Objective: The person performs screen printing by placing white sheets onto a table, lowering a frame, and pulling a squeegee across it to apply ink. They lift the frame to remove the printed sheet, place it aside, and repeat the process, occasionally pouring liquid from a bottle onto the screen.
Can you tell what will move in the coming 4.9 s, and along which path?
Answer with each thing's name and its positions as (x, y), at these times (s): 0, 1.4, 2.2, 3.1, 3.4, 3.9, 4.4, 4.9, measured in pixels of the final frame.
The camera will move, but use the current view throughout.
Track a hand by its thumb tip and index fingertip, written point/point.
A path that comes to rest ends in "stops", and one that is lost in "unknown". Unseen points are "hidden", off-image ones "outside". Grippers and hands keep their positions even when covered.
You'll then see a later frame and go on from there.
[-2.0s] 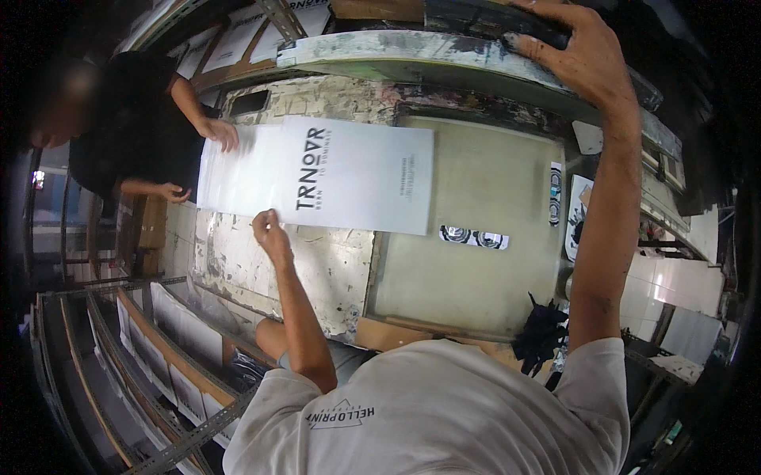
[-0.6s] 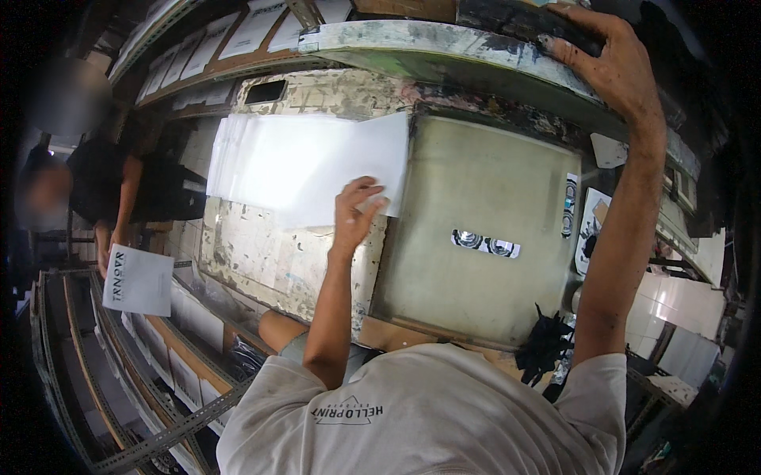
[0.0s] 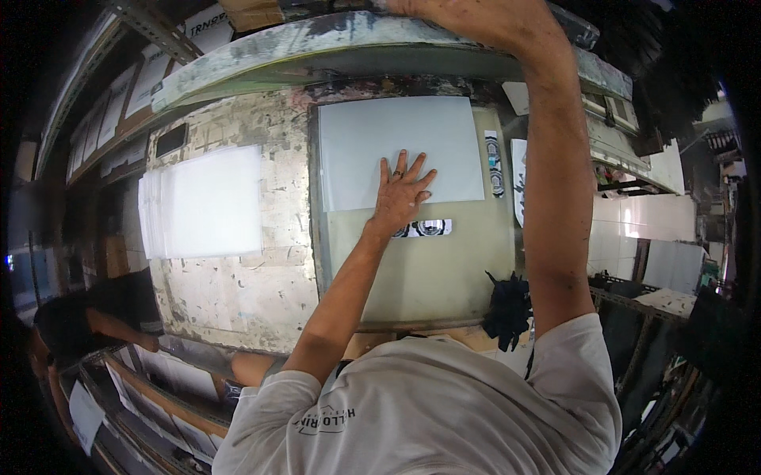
white sheet with black logo: (400, 152) (410, 167) hidden hidden hidden (417, 206) (426, 224) (298, 214)
paint-stained screen printing frame: (386, 36) (379, 49) (391, 163) (388, 166) (384, 161) (395, 141) (394, 134) (404, 122)
ink-stained squeegee: (331, 8) (331, 8) (414, 223) (400, 80) stops
left hand: (427, 194)/(435, 172) (403, 209)/(403, 180) (330, 262)/(284, 244) (329, 269)/(286, 250) (305, 260)/(263, 246) (331, 207)/(311, 206) (322, 200)/(320, 203) (221, 254)/(225, 254)
right hand: (389, 4)/outside (410, 31)/outside (416, 229)/(397, 200) (397, 90)/(387, 52) (437, 236)/(418, 179) (475, 170)/(463, 123) (478, 156)/(467, 111) (473, 153)/(468, 108)

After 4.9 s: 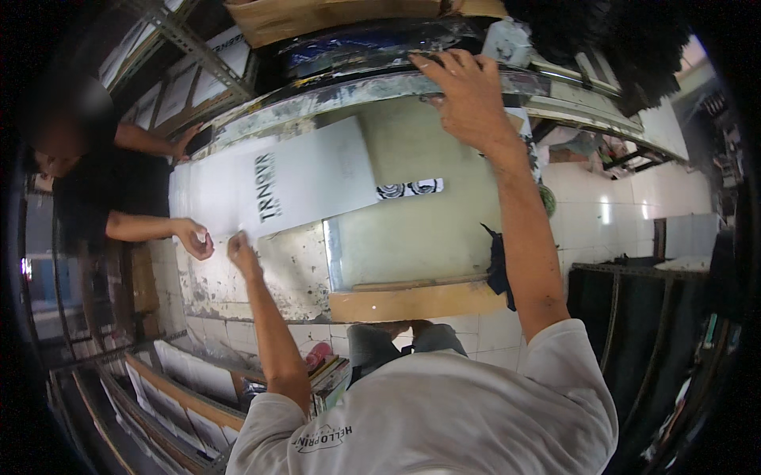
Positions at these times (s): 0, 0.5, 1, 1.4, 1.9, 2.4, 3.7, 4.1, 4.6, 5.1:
white sheet with black logo: (307, 178) (92, 344) (92, 344) (92, 344) hidden hidden hidden hidden hidden hidden
paint-stained screen printing frame: (375, 77) (391, 107) (401, 132) (397, 143) (393, 141) (393, 143) (383, 138) (382, 139) (384, 141) (394, 140)
white plastic squeeze bottle: (508, 43) (508, 43) (508, 43) (508, 43) (508, 43) (506, 54) (476, 125) (473, 83) (476, 134) (484, 104)
small ink-soaked wad: (520, 152) (520, 152) (520, 152) (516, 155) (476, 127) (422, 145) stops
left hand: (241, 232)/(244, 234) (291, 205)/(273, 196) (310, 212)/(276, 204) (329, 226)/(292, 222) (336, 224)/(294, 220) (335, 229)/(296, 226) (341, 222)/(298, 218) (342, 221)/(299, 217) (340, 222)/(297, 219) (335, 227)/(295, 223)
right hand: (434, 95)/(418, 58) (442, 139)/(424, 104) (442, 194)/(433, 164) (521, 164)/(519, 149) (477, 136)/(480, 123) (515, 64)/(540, 64) (492, 139)/(472, 121) (476, 95)/(462, 76) (489, 150)/(468, 131) (498, 114)/(485, 94)

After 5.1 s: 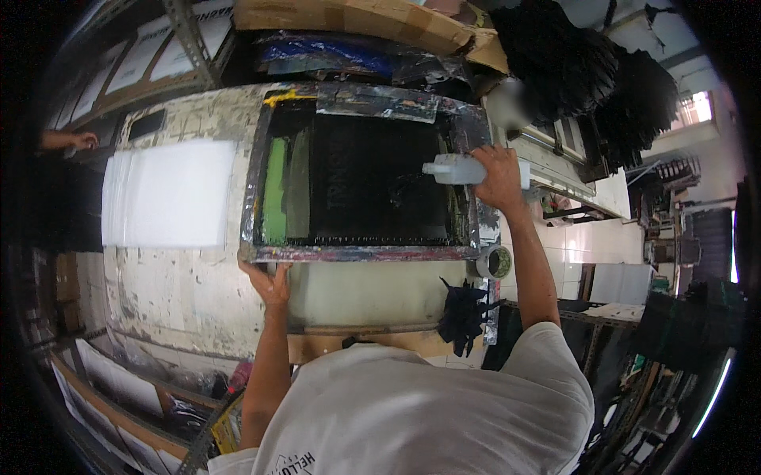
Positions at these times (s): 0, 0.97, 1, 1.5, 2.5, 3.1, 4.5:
white plastic squeeze bottle: (478, 171) (497, 107) stops
small ink-soaked wad: (401, 190) (401, 190) (401, 190) (439, 142) (380, 148) (384, 160) (351, 197)
right hand: (481, 178)/(475, 156) (459, 167)/(470, 146) (444, 182)/(451, 157) (419, 162)/(434, 145) (365, 160)/(380, 147) (369, 170)/(386, 157) (343, 213)/(354, 193)

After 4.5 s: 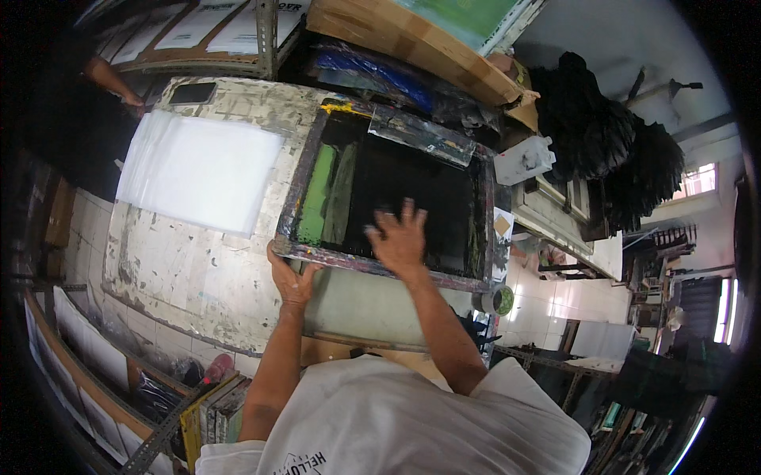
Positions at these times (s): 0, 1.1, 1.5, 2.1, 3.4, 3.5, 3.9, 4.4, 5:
small ink-soaked wad: (383, 216) (371, 223) (377, 235) (415, 246) (468, 248) (451, 261) (469, 200) (465, 184) (356, 234)
right hand: (373, 230)/(385, 213) (367, 237)/(371, 217) (379, 245)/(378, 227) (413, 260)/(416, 239) (448, 249)/(460, 238) (435, 269)/(443, 253) (445, 207)/(455, 197) (440, 180)/(454, 179) (364, 244)/(359, 230)

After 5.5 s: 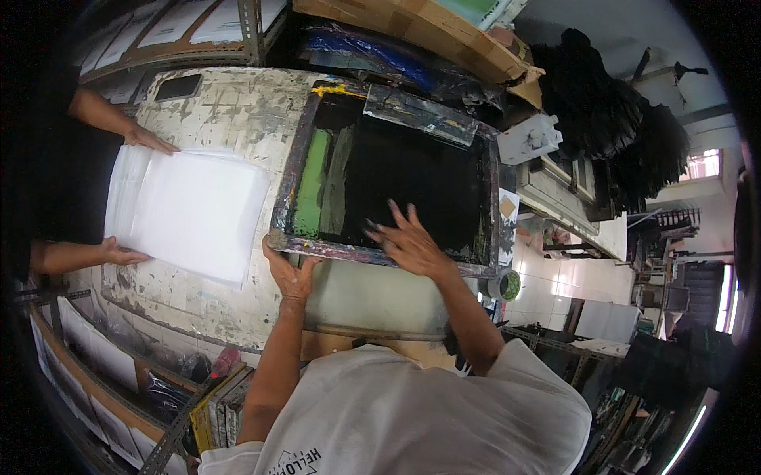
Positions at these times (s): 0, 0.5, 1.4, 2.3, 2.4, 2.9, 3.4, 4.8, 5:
small ink-soaked wad: (370, 226) (427, 200) (471, 159) (466, 157) (464, 156) (471, 149) (469, 153) hidden hidden
right hand: (382, 241)/(373, 228) (426, 216)/(429, 199) (464, 170)/(466, 162) (469, 171)/(460, 157) (468, 171)/(459, 157) (470, 157)/(469, 147) (467, 165)/(466, 153) (465, 212)/(477, 189) (418, 129)/(429, 93)

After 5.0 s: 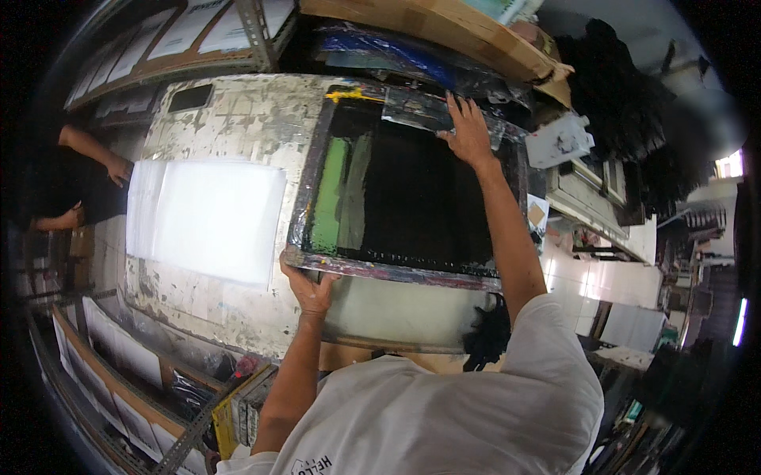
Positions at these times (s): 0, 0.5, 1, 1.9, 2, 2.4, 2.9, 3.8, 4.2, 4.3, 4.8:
paint-stained screen printing frame: (407, 190) (403, 189) (403, 190) (406, 189) (406, 188) (404, 189) (405, 186) (421, 199) (431, 189) (431, 189) (438, 185)
ink-stained squeegee: (442, 116) (436, 186) (438, 138) (456, 192) (457, 151) (445, 173) (438, 197) (460, 116) stops
left hand: (338, 269)/(284, 250) (344, 272)/(287, 249) (344, 272)/(289, 250) (341, 270)/(286, 249) (343, 272)/(287, 249) (343, 272)/(289, 250) (343, 269)/(289, 249) (324, 263)/(274, 245) (320, 248)/(266, 228) (321, 248)/(264, 226) (315, 235)/(255, 211)
right hand: (439, 132)/(448, 93) (423, 205)/(422, 151) (425, 150)/(424, 112) (450, 206)/(446, 162) (453, 171)/(450, 129) (442, 192)/(438, 140) (433, 210)/(428, 167) (539, 208)/(549, 191) (532, 240)/(532, 232) (529, 234)/(529, 231) (522, 244)/(522, 235)

